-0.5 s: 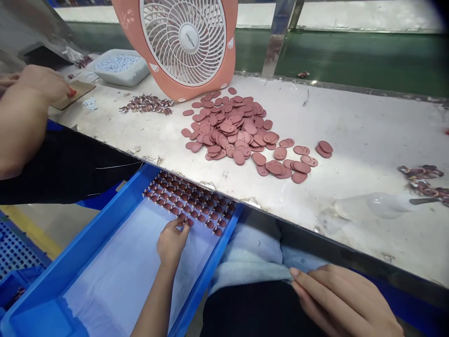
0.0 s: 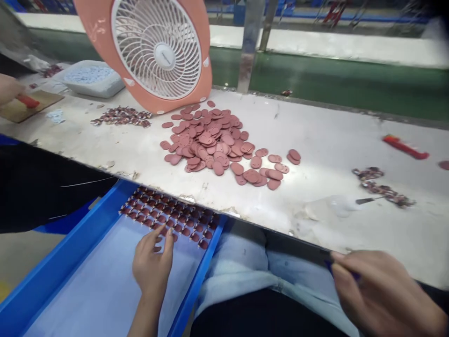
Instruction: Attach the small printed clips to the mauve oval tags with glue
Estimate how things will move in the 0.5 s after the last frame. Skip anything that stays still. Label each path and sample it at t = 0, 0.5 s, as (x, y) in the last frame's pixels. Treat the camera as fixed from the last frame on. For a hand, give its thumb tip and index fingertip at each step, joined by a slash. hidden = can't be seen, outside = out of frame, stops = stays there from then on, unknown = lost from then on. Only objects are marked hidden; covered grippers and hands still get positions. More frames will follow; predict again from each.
left hand: (173, 230)/(169, 226) (255, 176)/(258, 174)
right hand: (329, 260)/(332, 256) (317, 215)/(325, 199)

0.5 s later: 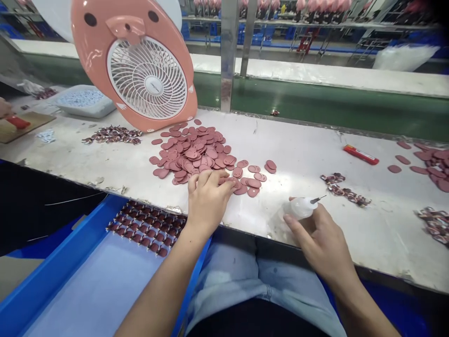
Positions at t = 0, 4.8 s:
clear glue bottle with needle tip: (298, 209) (289, 197)
right hand: (289, 219)/(296, 204) (281, 210)/(283, 187)

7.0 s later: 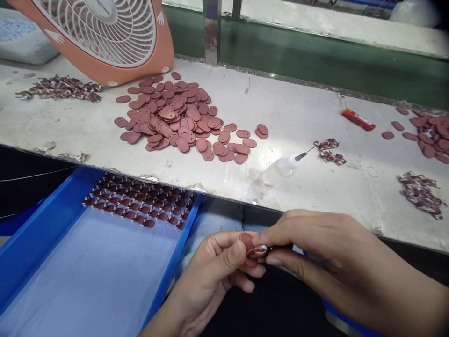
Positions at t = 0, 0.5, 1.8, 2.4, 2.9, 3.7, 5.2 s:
mauve oval tag: (248, 249) (244, 247) (234, 244) (231, 242) (214, 243) (186, 239) (138, 227)
small printed clip: (257, 251) (254, 251) (246, 267) (238, 255) (224, 248) (194, 247) (139, 234)
left hand: (248, 241)/(260, 249) (247, 238)/(255, 255) (244, 255)/(252, 241) (239, 236)/(249, 233) (224, 233)/(237, 235) (208, 228)/(229, 232) (155, 229)/(151, 230)
right hand: (272, 259)/(264, 275) (269, 259)/(252, 261) (260, 266)/(249, 271) (259, 247)/(250, 266) (245, 263)/(231, 231) (231, 243)/(211, 235) (229, 255)/(222, 255)

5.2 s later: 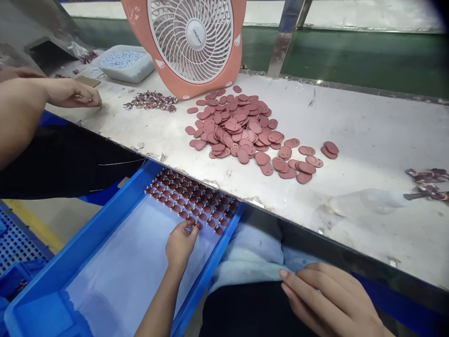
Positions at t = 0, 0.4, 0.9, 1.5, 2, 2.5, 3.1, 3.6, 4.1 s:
clear glue bottle with needle tip: (367, 201) (367, 201) (367, 201) (367, 201) (367, 201) (367, 201) (363, 201) (352, 254) (375, 276)
small printed clip: (189, 227) (190, 227) (190, 225) (194, 220) (189, 221) (191, 218) stops
mauve oval tag: (267, 168) (267, 168) (267, 168) (267, 168) (267, 168) (267, 168) (272, 177) (323, 264) (331, 278)
left hand: (196, 225)/(192, 225) (196, 225)/(192, 224) (197, 222)/(191, 221) (201, 217)/(194, 216) (195, 225)/(191, 225) (195, 223)/(192, 224) (288, 213)/(281, 181) (328, 263)/(323, 264) (342, 303)/(344, 266)
right hand: (291, 281)/(284, 279) (294, 278)/(287, 275) (301, 278)/(294, 275) (307, 274)/(299, 272) (306, 273)/(298, 271) (310, 273)/(302, 270) (345, 207)/(367, 182) (335, 258)/(309, 240) (354, 274)/(330, 257)

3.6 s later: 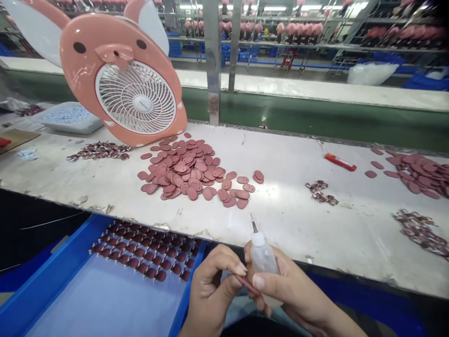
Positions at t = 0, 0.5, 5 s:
clear glue bottle with needle tip: (265, 267) (274, 281) (283, 204)
mauve oval tag: (247, 284) (257, 295) hidden
left hand: (242, 282)/(245, 283) (266, 317)/(256, 280) unknown
right hand: (249, 275)/(246, 263) (257, 285)/(257, 275) (276, 215)/(274, 195)

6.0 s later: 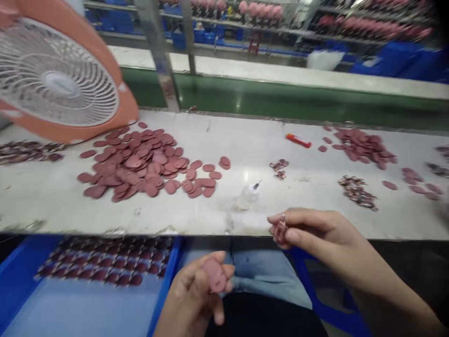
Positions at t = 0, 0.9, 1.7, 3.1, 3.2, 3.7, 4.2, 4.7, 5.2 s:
mauve oval tag: (215, 275) (216, 299) (212, 298) (202, 291) (199, 291) (190, 299) (186, 264) (143, 282) (135, 290)
small printed clip: (281, 230) (222, 295) (220, 300) (209, 309) (208, 309) (197, 306) (181, 285) (133, 295) (136, 297)
left hand: (206, 267)/(221, 259) (210, 283)/(230, 296) (210, 281)/(225, 308) (198, 287)/(219, 278) (195, 284)/(218, 278) (186, 287)/(213, 291) (164, 302)/(173, 293) (133, 291)/(138, 294) (141, 294)/(137, 300)
right hand: (277, 229)/(271, 235) (234, 302)/(216, 308) (232, 298)/(221, 319) unknown

